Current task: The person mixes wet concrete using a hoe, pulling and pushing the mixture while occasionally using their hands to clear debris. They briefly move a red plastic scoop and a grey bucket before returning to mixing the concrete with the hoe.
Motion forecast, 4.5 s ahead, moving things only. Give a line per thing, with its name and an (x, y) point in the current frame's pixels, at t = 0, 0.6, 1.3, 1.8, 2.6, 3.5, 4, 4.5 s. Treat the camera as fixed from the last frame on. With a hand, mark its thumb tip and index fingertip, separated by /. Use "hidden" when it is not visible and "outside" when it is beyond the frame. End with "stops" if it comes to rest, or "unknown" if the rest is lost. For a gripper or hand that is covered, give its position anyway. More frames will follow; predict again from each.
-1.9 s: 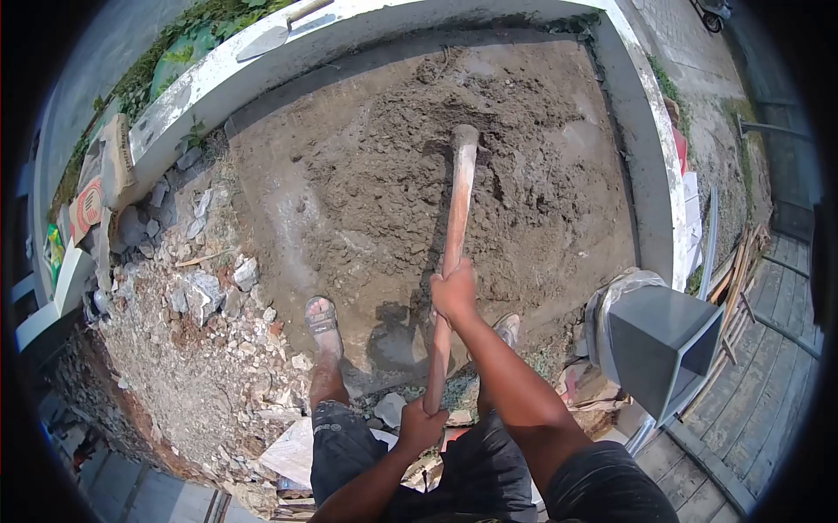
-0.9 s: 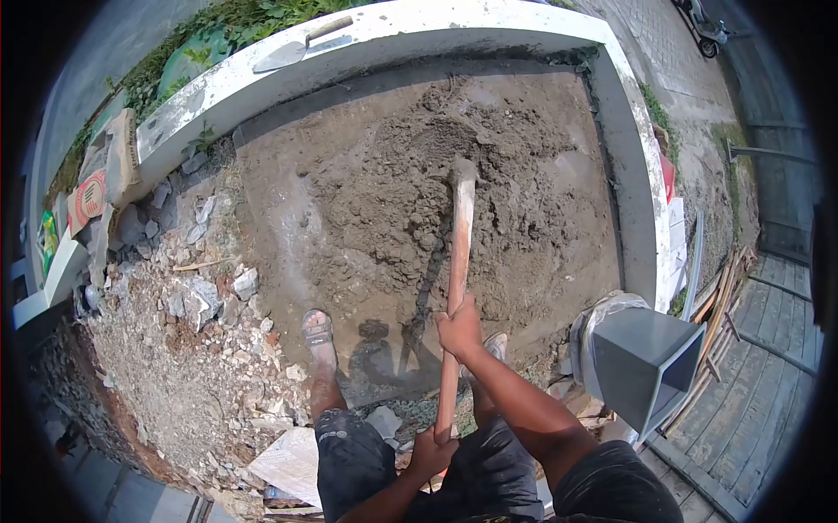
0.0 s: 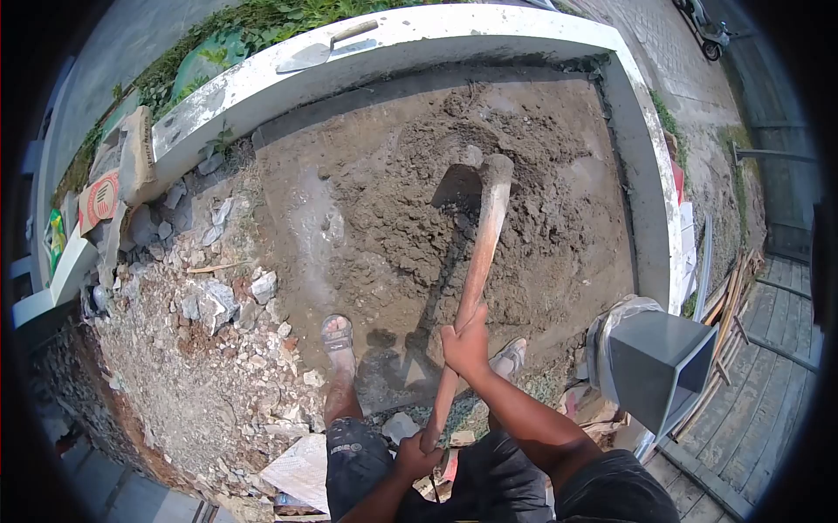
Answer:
hoe with wooden handle: (482, 261) (482, 224) (561, 199) (470, 261) (490, 205) (532, 179) (499, 255) (573, 213)
left hand: (440, 443)/(431, 428) (525, 362)/(522, 364) (515, 312)/(501, 304) (425, 440)/(419, 430) (472, 345)/(469, 345) (507, 297)/(495, 291) (490, 424)/(476, 418) (516, 389)/(500, 382)
right hand: (450, 318)/(473, 301) (477, 249)/(488, 233) (546, 207)/(555, 206) (447, 301)/(468, 289) (477, 219)/(496, 210) (522, 190)/(526, 191) (484, 274)/(497, 267) (547, 222)/(552, 225)

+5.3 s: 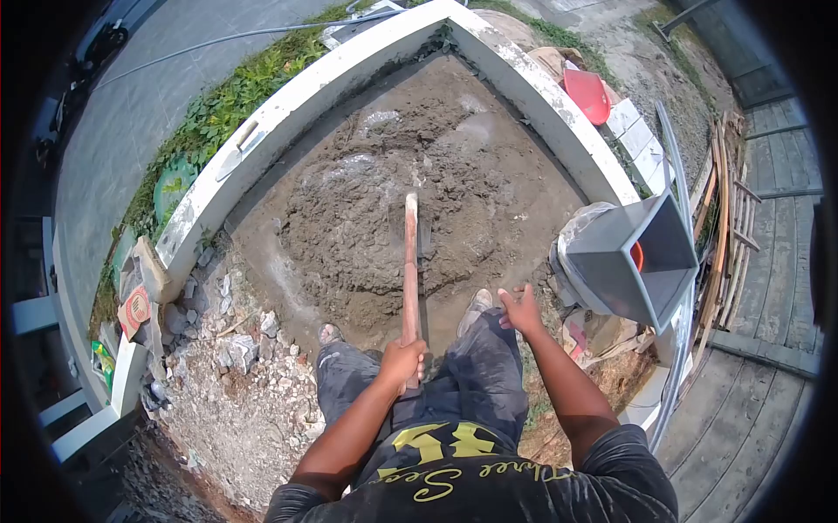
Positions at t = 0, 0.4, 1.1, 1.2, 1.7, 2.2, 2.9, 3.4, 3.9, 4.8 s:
hoe with wooden handle: (410, 268) (439, 225) (461, 206) (462, 193) (469, 160) (431, 123) (438, 176) (392, 192) (349, 263) (377, 240)
left hand: (424, 345)/(423, 352) (452, 245)/(446, 248) (496, 232)/(501, 237) (502, 214)/(508, 221) (508, 169)/(511, 178) (463, 112)/(469, 117) (469, 144)/(474, 142) (437, 99)/(443, 110) (382, 153)/(387, 154) (390, 148)/(396, 144)
right hand: (500, 295)/(515, 294) (650, 388)/(655, 389) (761, 107)/(760, 104) (744, 71)/(743, 70) (637, 81)/(637, 83) outside outside (408, 191)/(411, 183) (368, 253)/(367, 249) (384, 234)/(384, 231)

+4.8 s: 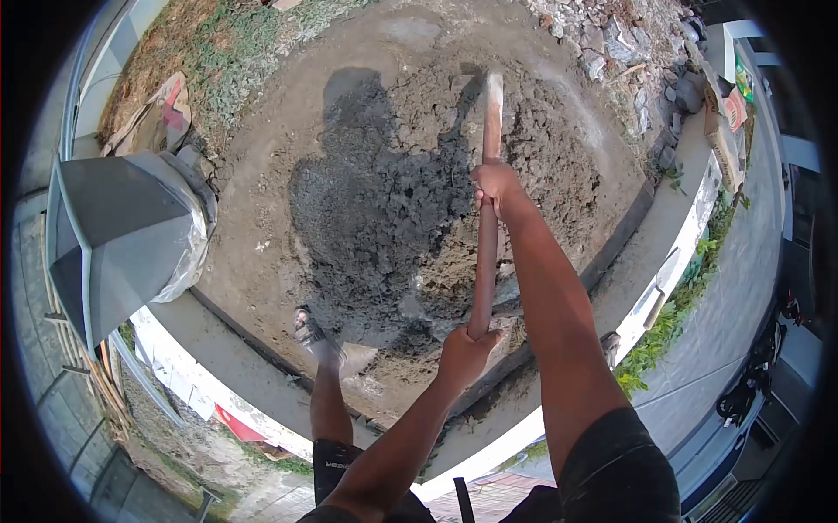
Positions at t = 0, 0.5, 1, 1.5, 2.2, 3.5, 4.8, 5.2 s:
hoe with wooden handle: (491, 157) (514, 242) (390, 196) (442, 109) (490, 256) (492, 247) (556, 257) (547, 207)
left hand: (494, 334)/(484, 342) (468, 452)/(462, 443) (443, 390)/(436, 399) (457, 341)/(446, 349) (457, 466)/(450, 453) (449, 451)/(437, 437) (493, 433)/(483, 415) (490, 369)/(486, 349)
right hand: (474, 173)/(474, 179) (471, 310)/(479, 315) (379, 224)/(387, 229) (414, 142)/(428, 146) (447, 316)/(468, 304) (448, 337)/(473, 291) (518, 341)/(533, 328) (524, 222)/(537, 219)

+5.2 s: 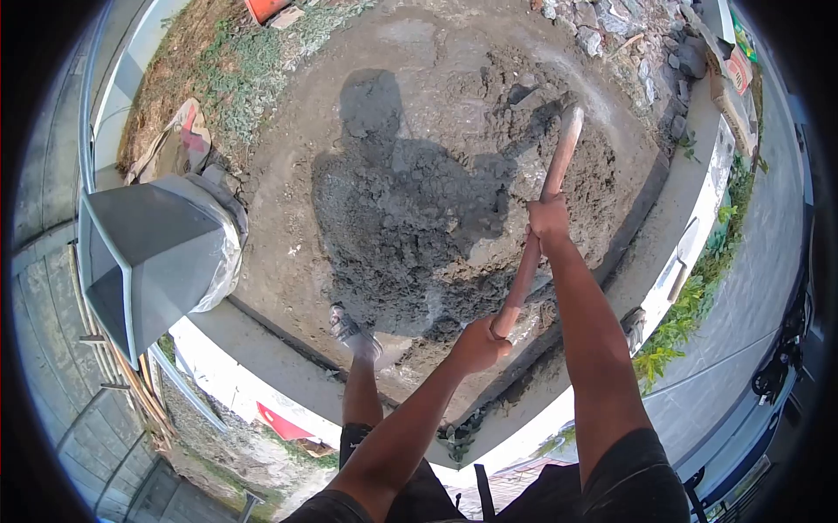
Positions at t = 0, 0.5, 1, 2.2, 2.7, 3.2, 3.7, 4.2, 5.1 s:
hoe with wooden handle: (551, 187) (377, 156) (406, 240) (533, 257) (524, 248) (489, 102) (476, 124) (521, 309) (441, 167)
left hand: (509, 346)/(505, 327) (438, 372)/(433, 365) (489, 420)/(487, 425) (529, 470)/(523, 456) (491, 433)/(486, 428) (457, 254)/(442, 240) (474, 237)/(460, 225) (498, 477)/(485, 467) (443, 304)/(429, 292)
right hand: (532, 204)/(546, 200) (352, 220)/(369, 202) (411, 286)/(426, 259) (519, 325)/(533, 301) (502, 283)/(524, 273) (459, 147)/(476, 142) (466, 146)/(479, 127) (496, 408)/(510, 389) (434, 212)/(456, 179)

